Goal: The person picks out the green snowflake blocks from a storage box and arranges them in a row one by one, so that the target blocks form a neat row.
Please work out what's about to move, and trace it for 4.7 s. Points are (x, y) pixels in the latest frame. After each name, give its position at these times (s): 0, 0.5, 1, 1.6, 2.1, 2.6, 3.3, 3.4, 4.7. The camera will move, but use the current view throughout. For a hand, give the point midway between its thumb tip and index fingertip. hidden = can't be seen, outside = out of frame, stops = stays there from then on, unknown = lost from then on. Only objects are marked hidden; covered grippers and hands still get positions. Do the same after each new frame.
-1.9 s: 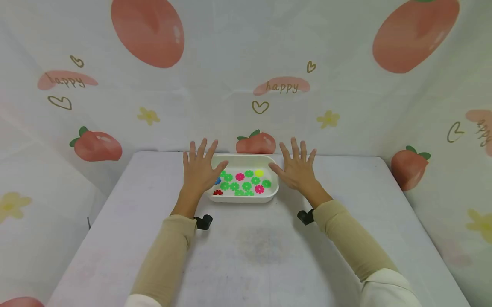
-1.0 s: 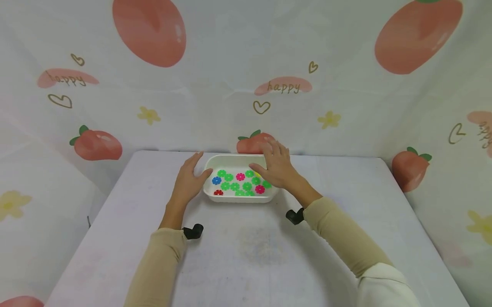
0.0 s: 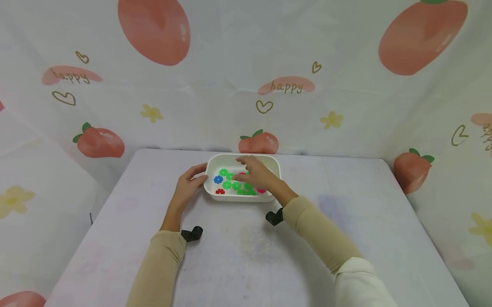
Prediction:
green snowflake block: (227, 185) (227, 185) (227, 184) (226, 184) (227, 177) (239, 167) (270, 161) (275, 161) (293, 179)
right hand: (232, 169) (225, 177) (223, 184) (223, 185) (224, 176) (238, 166) (270, 158) (276, 158) (293, 177)

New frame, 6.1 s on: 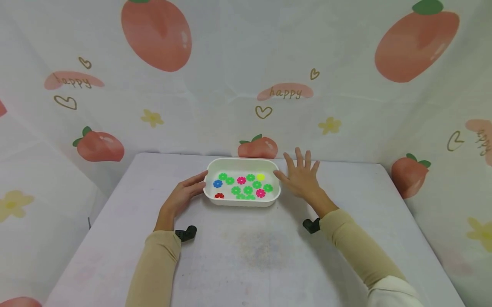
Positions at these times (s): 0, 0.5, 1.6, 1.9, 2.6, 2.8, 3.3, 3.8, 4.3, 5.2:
green snowflake block: (230, 181) (230, 181) (230, 181) (230, 181) (230, 181) (230, 181) (229, 180) (228, 180) (233, 171) (263, 163)
right hand: (278, 162) (267, 163) (230, 168) (224, 172) (222, 176) (223, 176) (225, 180) (224, 180) (230, 170) (261, 162)

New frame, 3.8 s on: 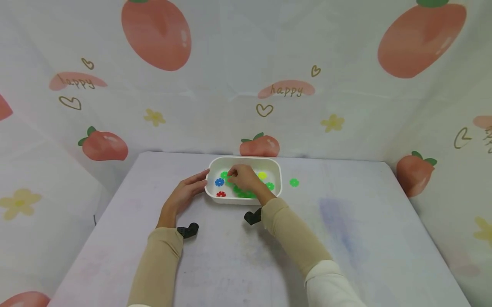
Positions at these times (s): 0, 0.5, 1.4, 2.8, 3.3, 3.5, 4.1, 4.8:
green snowflake block: (229, 179) (234, 170) (264, 161) (296, 174) (302, 182) stops
right hand: (225, 179) (231, 169) (262, 160) (296, 172) (304, 179) (304, 181) (304, 171) (287, 162)

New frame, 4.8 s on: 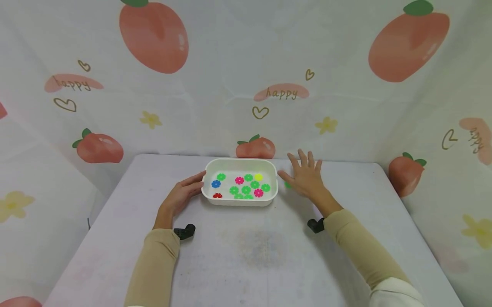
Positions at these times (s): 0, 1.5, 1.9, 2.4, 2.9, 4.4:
right hand: (283, 163) (243, 169) (230, 171) (219, 176) (215, 179) (224, 184)

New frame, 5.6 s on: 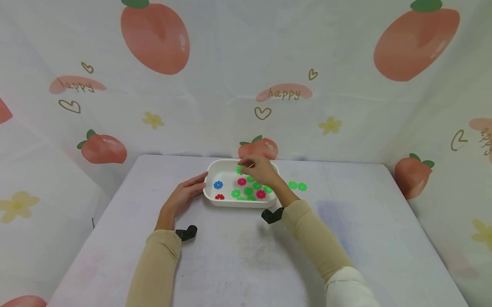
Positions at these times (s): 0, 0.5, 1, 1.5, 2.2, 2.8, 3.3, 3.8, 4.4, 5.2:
green snowflake block: (240, 170) (255, 165) (267, 165) (282, 166) (303, 175) (310, 184) stops
right hand: (237, 168) (254, 164) (268, 164) (281, 164) (303, 173) (312, 181) (311, 184) (307, 171) (289, 165) (262, 170)

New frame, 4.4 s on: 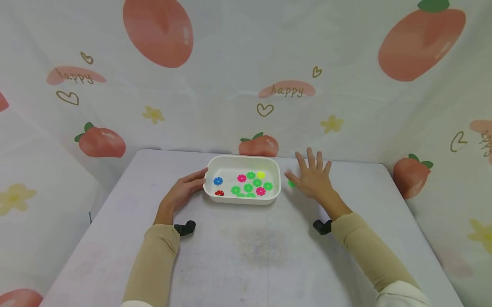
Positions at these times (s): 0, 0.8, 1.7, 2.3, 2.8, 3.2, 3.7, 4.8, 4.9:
green snowflake block: (236, 190) (236, 190) (236, 190) (236, 190) (235, 188) (232, 179) (236, 170) (262, 171) (265, 171)
right hand: (290, 163) (264, 167) (237, 175) (232, 184) (231, 190) (230, 181) (231, 170) (258, 170) (262, 170)

